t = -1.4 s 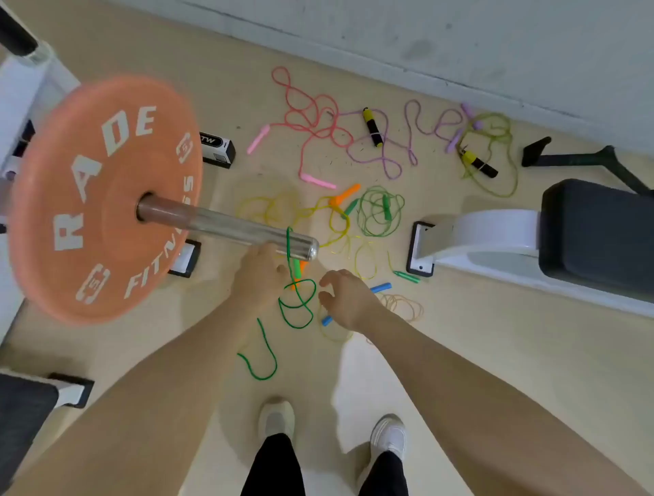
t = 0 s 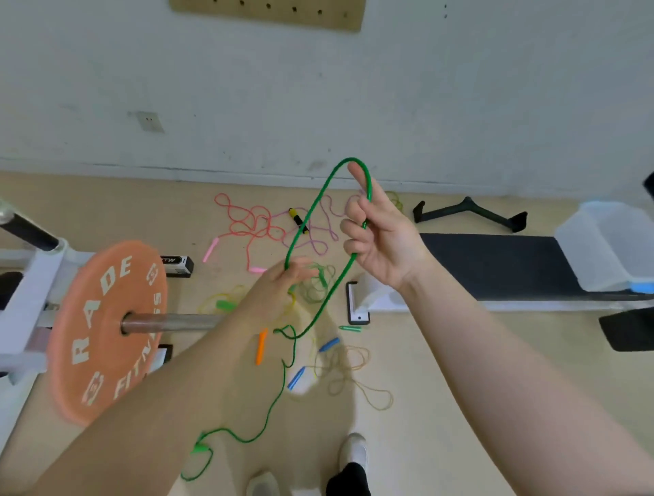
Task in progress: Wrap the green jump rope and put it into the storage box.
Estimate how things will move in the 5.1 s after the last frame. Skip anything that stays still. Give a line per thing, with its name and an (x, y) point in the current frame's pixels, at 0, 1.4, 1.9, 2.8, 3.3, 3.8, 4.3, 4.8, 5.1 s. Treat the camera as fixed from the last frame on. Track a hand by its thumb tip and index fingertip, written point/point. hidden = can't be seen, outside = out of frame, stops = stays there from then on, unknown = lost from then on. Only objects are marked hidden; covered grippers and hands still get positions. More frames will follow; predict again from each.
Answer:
green jump rope with light green handles: (327, 286) (459, 308) (434, 310) (469, 340) (460, 336) (437, 318) (436, 368) (457, 339) (444, 308)
left hand: (301, 262)/(317, 266) (469, 268)/(465, 282) (407, 335)/(404, 350) (471, 180)/(510, 174) (450, 278)/(449, 263) (407, 309)/(417, 336) (398, 207)/(442, 224) (436, 336)/(443, 363) (404, 295)/(416, 317)
right hand: (353, 202)/(348, 167) (454, 252)/(459, 269) (512, 234)/(506, 249) (449, 343)/(438, 324) (459, 271)/(470, 283) (518, 238)/(482, 236) (436, 335)/(442, 341) (475, 248)/(483, 269) (516, 215)/(488, 223)

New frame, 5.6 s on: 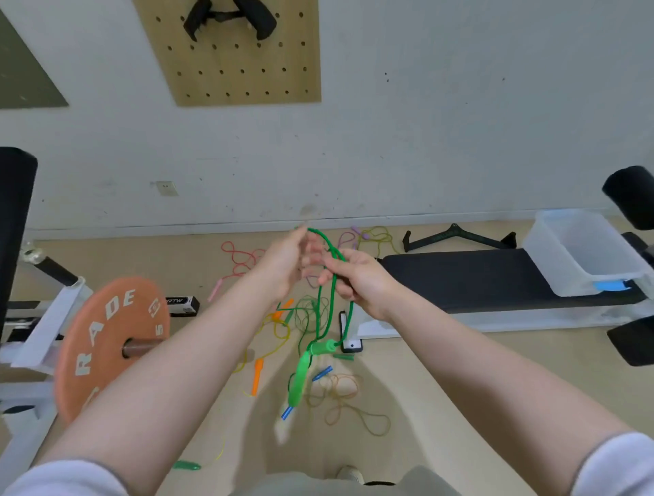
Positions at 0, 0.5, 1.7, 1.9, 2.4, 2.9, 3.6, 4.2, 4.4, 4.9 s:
green jump rope with light green handles: (326, 302) (354, 309) (265, 306) (237, 302) (200, 259) (210, 239) (225, 262) (209, 258) (190, 234) (200, 296)
left hand: (306, 227)/(322, 236) (356, 302)/(348, 315) (285, 284)/(273, 279) (260, 288)/(256, 274) (210, 227)/(199, 225) (200, 202)/(192, 208) (216, 279)/(231, 232) (188, 257)/(200, 246) (190, 249)/(187, 249) (175, 285)/(188, 277)
right hand: (323, 258)/(320, 265) (369, 218)/(366, 216) (326, 238)/(315, 245) (290, 265)/(268, 240) (205, 251)/(205, 255) (194, 258)/(222, 237) (238, 261)/(239, 241) (214, 250)/(225, 264) (181, 260)/(177, 278) (196, 274)/(213, 277)

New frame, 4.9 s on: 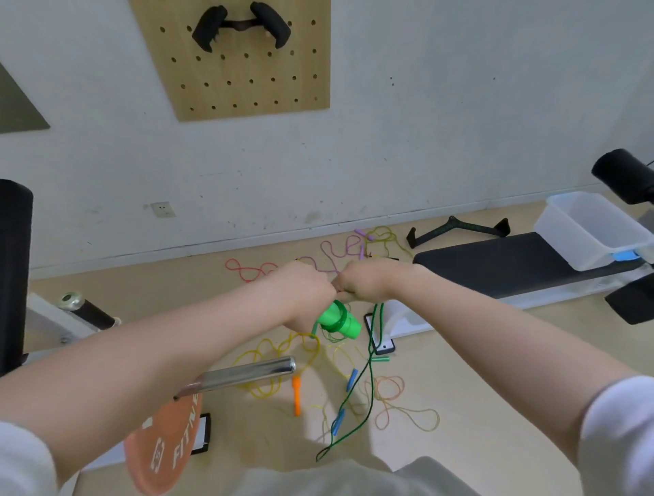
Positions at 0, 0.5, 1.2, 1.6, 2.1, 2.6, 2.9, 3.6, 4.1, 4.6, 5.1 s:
green jump rope with light green handles: (336, 317) (309, 262) (343, 303) (319, 297) (325, 270) (354, 301) (374, 265) (433, 230) (450, 237) (442, 236) (473, 214)
left hand: (311, 309)/(314, 299) (296, 276)/(288, 280) (320, 294)/(316, 290) (293, 308)/(290, 302) (311, 301)/(326, 273) (329, 299)/(344, 260) (356, 279)/(352, 248) (429, 254)/(439, 220) (445, 256)/(454, 218) (424, 248)/(416, 228) (476, 245)/(482, 224)
right hand: (332, 295)/(338, 295) (328, 276)/(332, 284) (337, 272)/(349, 271) (318, 263)/(327, 265) (329, 294)/(336, 309) (347, 266)/(355, 256) (374, 235)/(376, 237) (426, 253)/(449, 252) (450, 247)/(468, 239) (463, 218)/(464, 230) (466, 233)/(498, 251)

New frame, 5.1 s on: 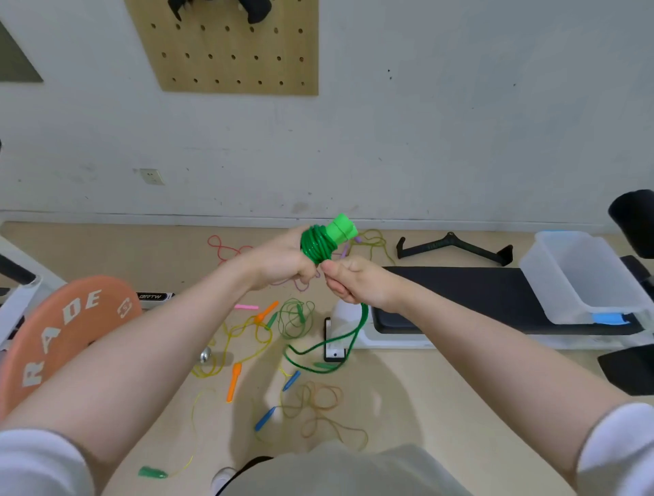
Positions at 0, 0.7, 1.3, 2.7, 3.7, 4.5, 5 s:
green jump rope with light green handles: (322, 242) (311, 312) (270, 220) (309, 272) (306, 239) (306, 253) (309, 250)
left hand: (310, 280)/(324, 256) (285, 307)/(295, 284) (286, 260)/(287, 237) (296, 296)/(313, 233) (320, 257)/(312, 250) (322, 260)/(308, 256) (319, 262)/(305, 254)
right hand: (319, 263)/(342, 291) (326, 260)/(338, 260) (288, 262)/(293, 260) (294, 296)/(314, 271) (319, 257)/(333, 251) (309, 259)/(301, 249) (316, 237)/(314, 229)

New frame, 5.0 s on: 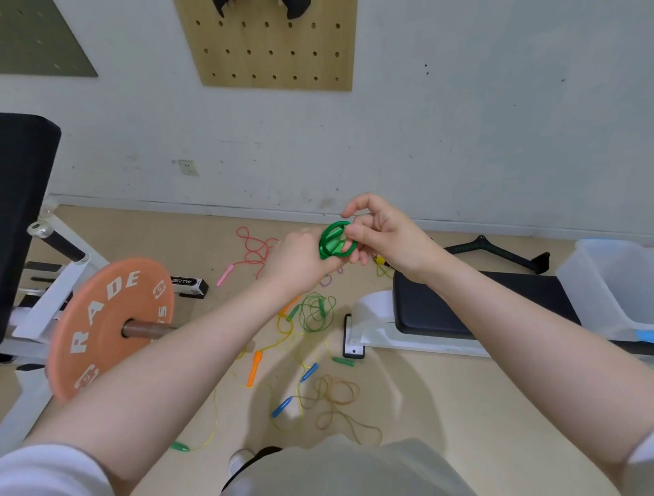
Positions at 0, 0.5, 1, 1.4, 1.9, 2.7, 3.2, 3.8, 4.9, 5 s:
green jump rope with light green handles: (336, 241) (342, 239) (338, 241) (342, 234) (341, 258) (296, 257) (313, 240) (452, 268) outside outside
left hand: (345, 254)/(332, 246) (349, 248)/(331, 232) (344, 253)/(328, 231) (356, 244)/(352, 187) (350, 260)/(357, 232) (307, 246)/(294, 240) (336, 232)/(339, 230) (459, 244)/(470, 250) outside outside
right hand: (344, 229)/(343, 221) (350, 247)/(361, 253) (347, 232)/(352, 228) (355, 219)/(359, 216) (357, 235)/(360, 240) (311, 243)/(315, 236) (333, 239)/(329, 227) (455, 265)/(452, 262) (643, 238)/(650, 231) (651, 229)/outside

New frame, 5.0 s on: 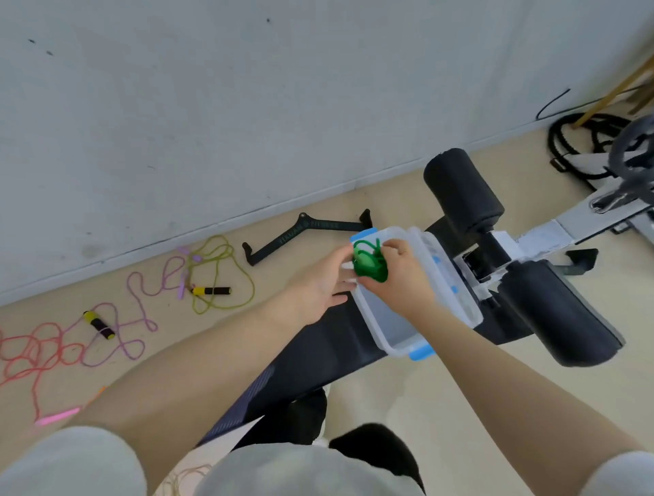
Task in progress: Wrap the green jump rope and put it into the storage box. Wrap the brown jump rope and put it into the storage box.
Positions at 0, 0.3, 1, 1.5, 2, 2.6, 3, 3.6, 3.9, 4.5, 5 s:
green jump rope with light green handles: (370, 262) (393, 272) (366, 282) stops
brown jump rope with blue handles: (184, 479) (184, 479) (184, 479) (184, 479) (184, 479) (184, 479) outside outside outside outside outside
left hand: (353, 246)/(367, 258) (361, 247)/(370, 250) (338, 283)/(338, 282) outside outside outside outside outside outside outside outside
right hand: (357, 279)/(374, 260) (387, 267)/(394, 258) (359, 260)/(353, 263) (186, 431)/(199, 426) outside outside (150, 490)/(142, 482) outside outside outside outside

